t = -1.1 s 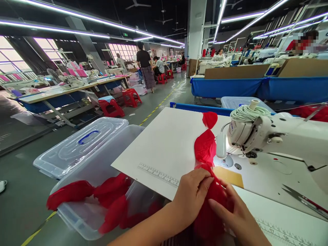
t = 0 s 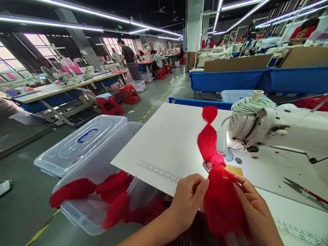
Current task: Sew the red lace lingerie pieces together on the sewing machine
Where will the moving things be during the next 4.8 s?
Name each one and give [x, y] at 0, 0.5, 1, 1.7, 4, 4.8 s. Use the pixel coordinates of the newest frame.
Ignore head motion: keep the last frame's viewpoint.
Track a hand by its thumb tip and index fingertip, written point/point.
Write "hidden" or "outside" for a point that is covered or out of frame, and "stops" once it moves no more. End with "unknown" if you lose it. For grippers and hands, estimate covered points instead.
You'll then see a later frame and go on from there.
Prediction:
red lace lingerie piece: [224, 202] [224, 199] [228, 207] [229, 206] [234, 188] [228, 193]
left hand: [208, 179]/[205, 194] [215, 181]/[209, 191] [214, 185]/[216, 193] [213, 183]/[216, 174] [222, 168]/[222, 164] [221, 166]/[222, 163]
right hand: [230, 182]/[227, 179] [228, 190]/[220, 178] [243, 191]/[220, 195] [245, 197]/[234, 192] [213, 214]/[211, 210] unknown

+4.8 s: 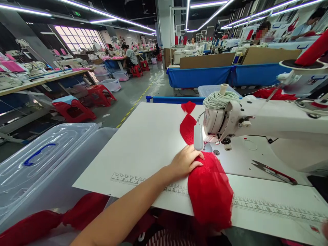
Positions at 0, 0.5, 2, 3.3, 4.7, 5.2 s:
red lace lingerie piece: [210, 189] [212, 193] [202, 176] [199, 173] [204, 172] [205, 171]
left hand: [202, 163]/[202, 160] [223, 184]/[217, 185] [200, 159]/[199, 161] [194, 150]/[196, 154] [196, 147]/[199, 150] [203, 147]/[203, 153]

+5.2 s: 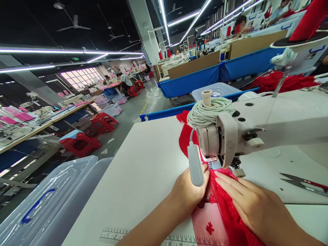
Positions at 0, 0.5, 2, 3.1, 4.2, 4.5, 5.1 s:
left hand: [209, 172]/[211, 180] [205, 175]/[213, 176] [204, 179]/[207, 183] [202, 193]/[206, 185] [201, 195]/[208, 190] [201, 194]/[207, 191] [201, 193]/[206, 191]
right hand: [242, 195]/[217, 180] [237, 191]/[217, 178] [239, 190]/[218, 179] [238, 189]/[217, 177] [237, 196]/[217, 180] [239, 192]/[217, 177] [240, 193]/[217, 175]

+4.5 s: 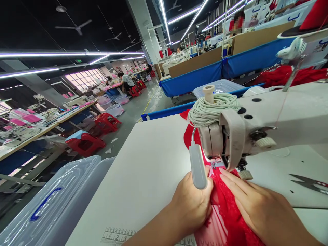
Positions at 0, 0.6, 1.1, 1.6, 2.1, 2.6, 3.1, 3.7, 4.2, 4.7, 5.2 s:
red lace lingerie piece: [224, 212] [224, 213] [224, 212] [224, 215] [224, 214] [226, 215] [233, 217] [230, 213] [232, 214] [231, 215] [235, 209]
left hand: [204, 195]/[210, 193] [203, 195]/[209, 193] [203, 195]/[215, 177] [206, 192]/[215, 177] [212, 189]/[214, 180] [210, 189]/[213, 182] [233, 223]/[217, 187] [234, 232]/[219, 185] [232, 227]/[217, 185] [227, 215]/[216, 178] [229, 217]/[216, 198]
right hand: [245, 195]/[221, 178] [246, 195]/[221, 176] [245, 193]/[221, 176] [247, 194]/[222, 178] [247, 191]/[222, 177] [245, 190]/[223, 175] [246, 198]/[222, 183] [249, 200]/[222, 185] [242, 196]/[218, 178] [242, 189]/[220, 177] [249, 196]/[223, 191]

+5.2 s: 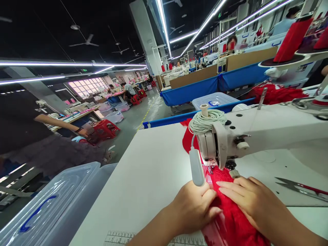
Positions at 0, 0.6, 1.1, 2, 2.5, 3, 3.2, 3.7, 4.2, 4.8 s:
red lace lingerie piece: [230, 207] [229, 207] [228, 207] [229, 209] [233, 213] [238, 213] [237, 211] [228, 197] [238, 204] [238, 211]
left hand: [224, 212]/[213, 199] [233, 225]/[215, 187] [233, 226]/[218, 187] [234, 230]/[217, 191] [235, 234]/[217, 193] [237, 238]/[218, 191] [234, 233]/[218, 192] [226, 227]/[214, 190] [230, 225]/[217, 193] [234, 235]/[220, 192]
right hand: [241, 196]/[219, 191] [236, 194]/[223, 194] [238, 194]/[229, 201] [236, 192]/[218, 188] [239, 193]/[224, 193] [224, 182]/[225, 187] [226, 183]/[221, 179] [221, 183]/[217, 177] [231, 180]/[233, 173] [245, 186]/[223, 182]

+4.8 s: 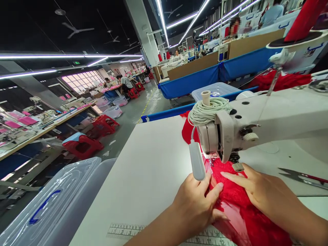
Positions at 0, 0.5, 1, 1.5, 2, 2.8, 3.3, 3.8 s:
red lace lingerie piece: [238, 202] [238, 202] [238, 200] [235, 198] [237, 198] [237, 199] [236, 197] [236, 194]
left hand: [235, 226]/[221, 184] [236, 225]/[221, 183] [233, 216]/[218, 177] [228, 209]/[216, 174] [233, 208]/[218, 180] [235, 222]/[219, 180] [232, 211]/[217, 175] [229, 202]/[218, 186]
right hand: [247, 178]/[223, 174] [244, 180]/[222, 175] [244, 176]/[223, 173] [242, 174]/[224, 173] [240, 179]/[222, 175] [239, 177]/[227, 177] [238, 173]/[223, 171] unknown

